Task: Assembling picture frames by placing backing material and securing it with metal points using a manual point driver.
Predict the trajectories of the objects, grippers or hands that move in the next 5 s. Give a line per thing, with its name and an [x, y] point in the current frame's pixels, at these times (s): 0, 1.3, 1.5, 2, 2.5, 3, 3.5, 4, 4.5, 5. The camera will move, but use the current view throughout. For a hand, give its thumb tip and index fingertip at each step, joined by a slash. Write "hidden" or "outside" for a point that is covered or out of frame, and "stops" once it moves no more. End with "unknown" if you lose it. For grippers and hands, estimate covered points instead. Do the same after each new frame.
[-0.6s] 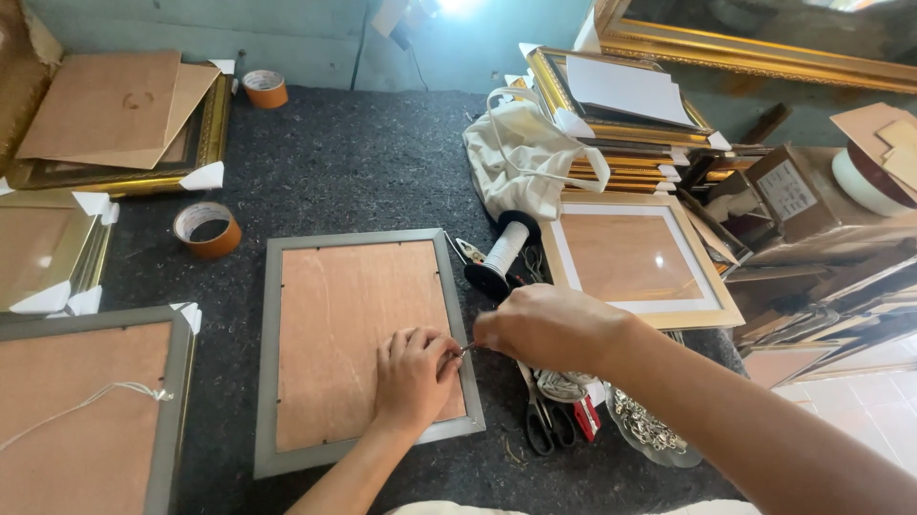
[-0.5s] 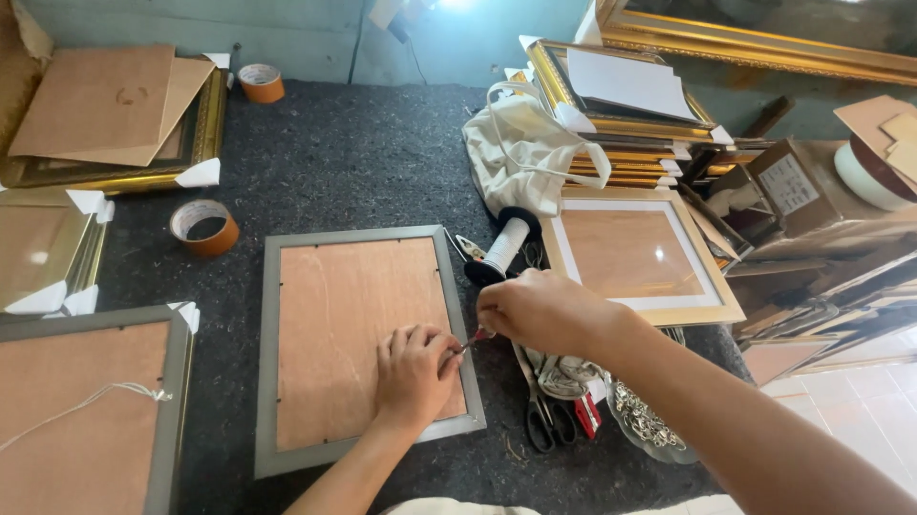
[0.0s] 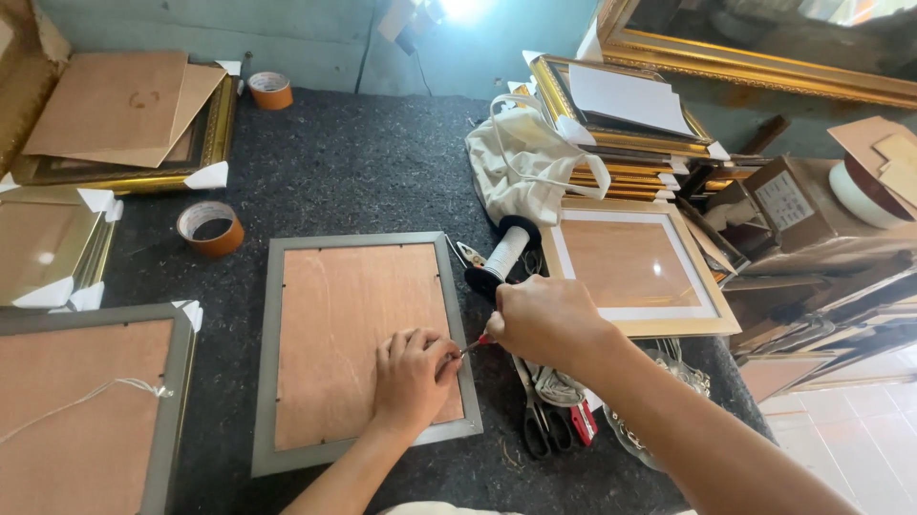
red and clear handled screwdriver: [487, 338] [487, 350] [489, 349] [482, 333] [492, 344] [482, 330] [488, 339] [480, 340] [480, 344] [477, 355]
right hand: [494, 319]/[513, 322] [521, 338]/[485, 350] [519, 335]/[495, 354] [483, 304]/[507, 320] [545, 327]/[488, 336] [499, 324]/[476, 326] [520, 332]/[500, 335] [479, 341]/[473, 347] [506, 334]/[492, 351] [506, 366]/[500, 374]

